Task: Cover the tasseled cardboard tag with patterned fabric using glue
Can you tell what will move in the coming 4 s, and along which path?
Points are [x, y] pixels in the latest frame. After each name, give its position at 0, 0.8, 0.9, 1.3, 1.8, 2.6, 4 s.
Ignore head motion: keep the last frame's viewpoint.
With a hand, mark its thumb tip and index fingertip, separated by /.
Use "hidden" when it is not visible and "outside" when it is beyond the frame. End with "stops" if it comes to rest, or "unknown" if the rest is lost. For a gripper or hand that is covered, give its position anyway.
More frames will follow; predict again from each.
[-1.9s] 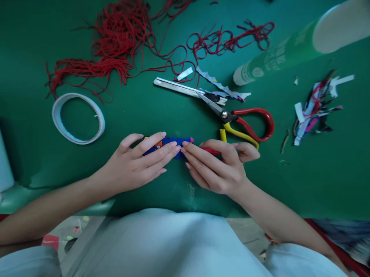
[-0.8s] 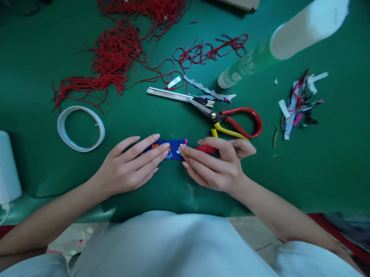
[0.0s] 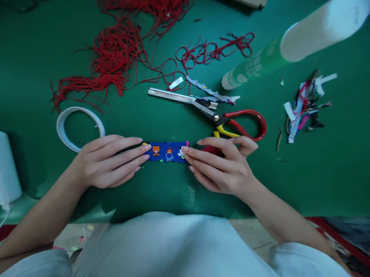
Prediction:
left hand: [138, 163]/[148, 158] [134, 163]/[144, 157] [133, 163]/[143, 156] [133, 164]/[144, 156] [140, 167]/[147, 152] [144, 147]/[155, 137] [151, 158]/[161, 143]
right hand: [192, 161]/[184, 158] [191, 161]/[188, 157] [191, 161]/[188, 157] [195, 165]/[188, 160] [191, 164]/[187, 158] [188, 169]/[192, 160] [178, 173]/[177, 167]

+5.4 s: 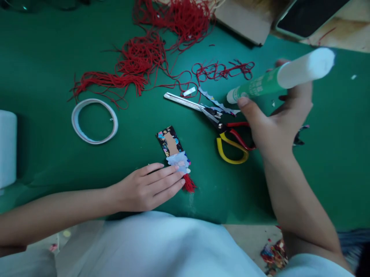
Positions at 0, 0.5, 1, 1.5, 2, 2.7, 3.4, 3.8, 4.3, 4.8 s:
green and white glue bottle: hidden [204, 129] [185, 127] [169, 142] [173, 150] [170, 155] [174, 164] [180, 152] [169, 144] [177, 139]
left hand: [167, 186]/[183, 180] [167, 184]/[181, 171] [166, 186]/[180, 170] [165, 194]/[180, 170] [165, 194]/[179, 170] [166, 194]/[179, 171] [166, 194]/[179, 172] [166, 194]/[179, 169] stops

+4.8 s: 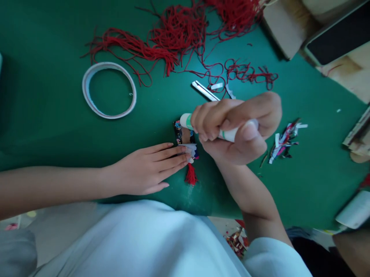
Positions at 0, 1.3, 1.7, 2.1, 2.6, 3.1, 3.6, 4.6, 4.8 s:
green and white glue bottle: [219, 129] [243, 123] [223, 128] [219, 147] [215, 133] [221, 151] [222, 151] [219, 146] [213, 146]
left hand: [169, 182]/[189, 161] [169, 181]/[189, 162] [168, 181]/[189, 161] [170, 180]/[187, 162] [170, 179]/[188, 161] [170, 173]/[186, 161] [171, 167]/[182, 155] [161, 161]/[179, 158] [161, 161]/[177, 158]

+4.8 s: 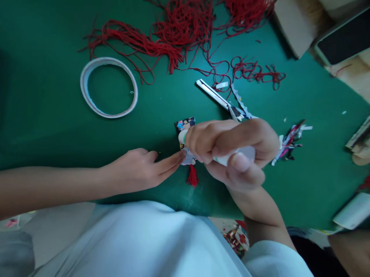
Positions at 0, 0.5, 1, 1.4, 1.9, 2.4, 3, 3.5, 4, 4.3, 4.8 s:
tasseled cardboard tag with blue patterned fabric: [186, 144] [186, 135] [187, 150] [188, 149] [187, 135] [189, 157] [186, 137] [186, 138] [185, 135] [188, 140] [188, 141]
green and white glue bottle: [221, 151] [214, 164] [215, 135] [217, 138] [216, 164] [214, 146] [224, 154] [221, 160] [219, 161] [238, 153] [234, 150]
right hand: [236, 162]/[226, 163] [201, 176]/[206, 177] [210, 142]/[208, 141] [209, 141]/[206, 146] [204, 180]/[208, 179] [194, 149]/[198, 153] [224, 156]/[225, 162] [215, 173]/[217, 174] [210, 174]/[211, 172] [244, 168]/[243, 169] [230, 157]/[231, 158]

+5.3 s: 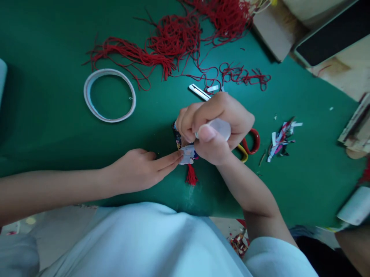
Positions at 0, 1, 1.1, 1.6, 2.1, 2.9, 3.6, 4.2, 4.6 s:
green and white glue bottle: hidden [246, 138] hidden hidden [207, 143] [191, 174] [327, 110] [324, 104] [298, 109]
left hand: [161, 164]/[180, 160] [166, 164]/[179, 160] [166, 164]/[179, 161] [164, 163]/[180, 161] [164, 164]/[180, 161] [172, 180]/[174, 168] [168, 160]/[173, 162] [165, 162]/[178, 156] [165, 162]/[183, 155]
right hand: [197, 132]/[199, 132] [261, 124]/[262, 123] [260, 130]/[269, 126] [209, 111]/[205, 107] unknown

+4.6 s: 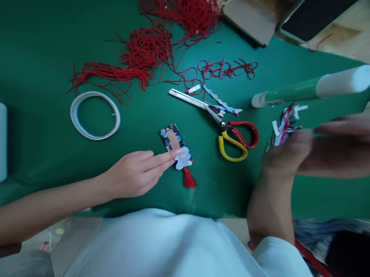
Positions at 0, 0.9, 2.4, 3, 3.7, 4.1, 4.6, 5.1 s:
left hand: [159, 169]/[175, 160] [157, 166]/[168, 152] [158, 167]/[173, 152] [159, 163]/[170, 156] [161, 164]/[172, 154] [161, 166]/[171, 156] [161, 167]/[162, 162] [161, 167]/[173, 155]

